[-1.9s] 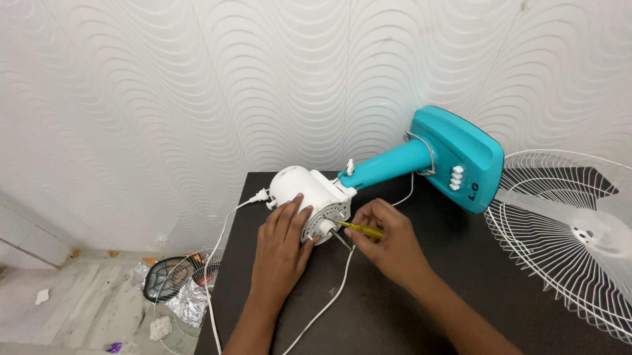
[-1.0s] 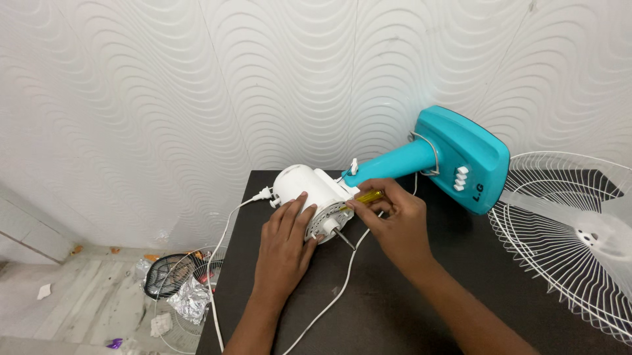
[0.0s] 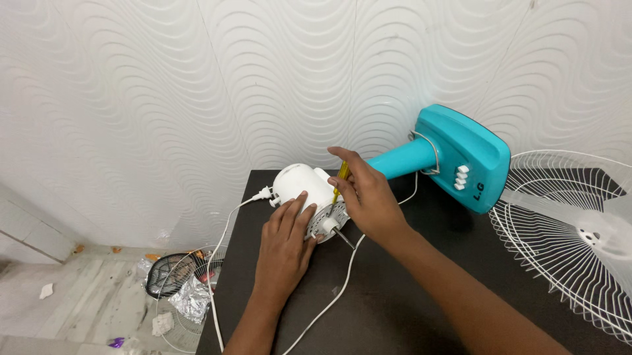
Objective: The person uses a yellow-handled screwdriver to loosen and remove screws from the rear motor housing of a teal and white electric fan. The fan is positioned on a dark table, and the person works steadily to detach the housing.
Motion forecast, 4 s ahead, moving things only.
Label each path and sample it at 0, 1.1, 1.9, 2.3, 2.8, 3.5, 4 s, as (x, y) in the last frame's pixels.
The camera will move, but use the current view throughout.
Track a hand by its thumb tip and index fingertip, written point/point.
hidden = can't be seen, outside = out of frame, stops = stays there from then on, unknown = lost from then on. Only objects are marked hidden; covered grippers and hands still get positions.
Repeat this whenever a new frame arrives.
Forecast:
yellow-handled screwdriver: (340, 183) (362, 234) (345, 236) (346, 235) (356, 229) (350, 231) (357, 229)
right hand: (331, 179)/(330, 149) (368, 236)/(362, 229) (350, 240)/(342, 232) (346, 243)/(342, 230) (350, 237)/(350, 222) (355, 230)/(351, 232) (352, 227)/(351, 222)

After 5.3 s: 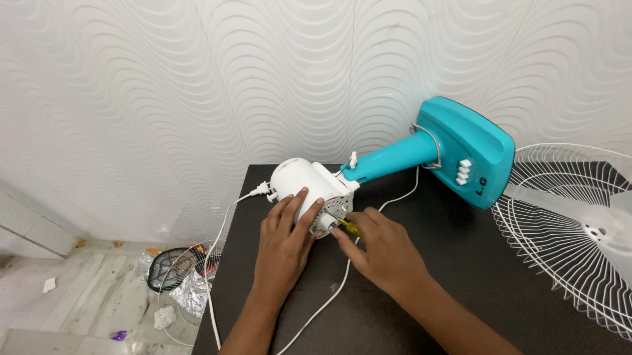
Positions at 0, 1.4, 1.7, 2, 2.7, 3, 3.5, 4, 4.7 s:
yellow-handled screwdriver: (348, 226) (347, 226) (344, 224) (350, 223) (355, 215) (353, 215) (348, 217) (347, 218) (349, 225)
right hand: (339, 236)/(349, 223) (339, 233)/(345, 221) (343, 230)/(345, 220) (342, 230)/(344, 214) (361, 214)/(360, 201) (364, 223)/(353, 206) (356, 231)/(350, 217) (355, 233)/(349, 221) (351, 237)/(348, 222)

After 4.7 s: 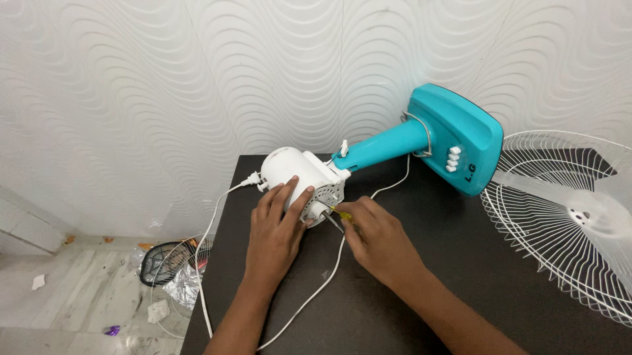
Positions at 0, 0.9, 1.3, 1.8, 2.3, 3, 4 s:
left hand: (310, 223)/(311, 188) (311, 222)/(312, 187) (312, 221)/(313, 187) (311, 222)/(313, 187) (312, 222)/(313, 187) (311, 223)/(313, 187) (320, 212)/(333, 230)
right hand: (344, 225)/(341, 210) (341, 212)/(341, 209) (338, 219)/(340, 203) (337, 221)/(335, 205) (342, 221)/(337, 206) (336, 215)/(339, 210) (341, 228)/(339, 207)

